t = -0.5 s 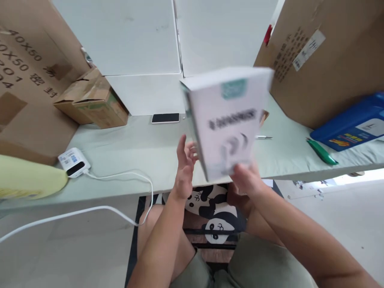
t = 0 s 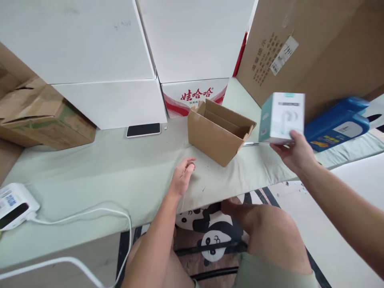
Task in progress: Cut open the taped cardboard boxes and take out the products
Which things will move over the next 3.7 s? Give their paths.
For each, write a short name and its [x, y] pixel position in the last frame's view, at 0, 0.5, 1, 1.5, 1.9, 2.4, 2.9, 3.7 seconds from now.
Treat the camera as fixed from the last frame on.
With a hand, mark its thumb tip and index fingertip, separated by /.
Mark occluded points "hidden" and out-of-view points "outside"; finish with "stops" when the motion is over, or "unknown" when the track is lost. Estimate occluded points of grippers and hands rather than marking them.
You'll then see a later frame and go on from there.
teal and white product box: [282, 118] [250, 105] [226, 96] [226, 96] [226, 96] hidden hidden hidden
small open brown cardboard box: [219, 132] [219, 132] [219, 132] [223, 132] [252, 118] [237, 103] [228, 91] [169, 113]
left hand: [192, 164]/[196, 161] [196, 160]/[197, 160] [197, 164]/[198, 164] [192, 166]/[194, 167] [190, 165]/[192, 167] [195, 162]/[196, 164] [196, 159]/[197, 161] [157, 172]/[161, 172]

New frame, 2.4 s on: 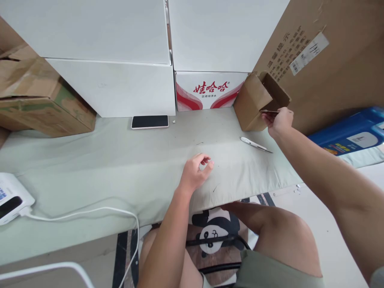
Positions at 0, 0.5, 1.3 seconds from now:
small open brown cardboard box: [259, 102] [249, 87] [199, 108]
left hand: [211, 162]/[211, 164] [211, 158]/[210, 160] [174, 171]/[176, 171]
right hand: [277, 113]/[280, 108] [255, 89]/[249, 92] [121, 125]/[119, 118]

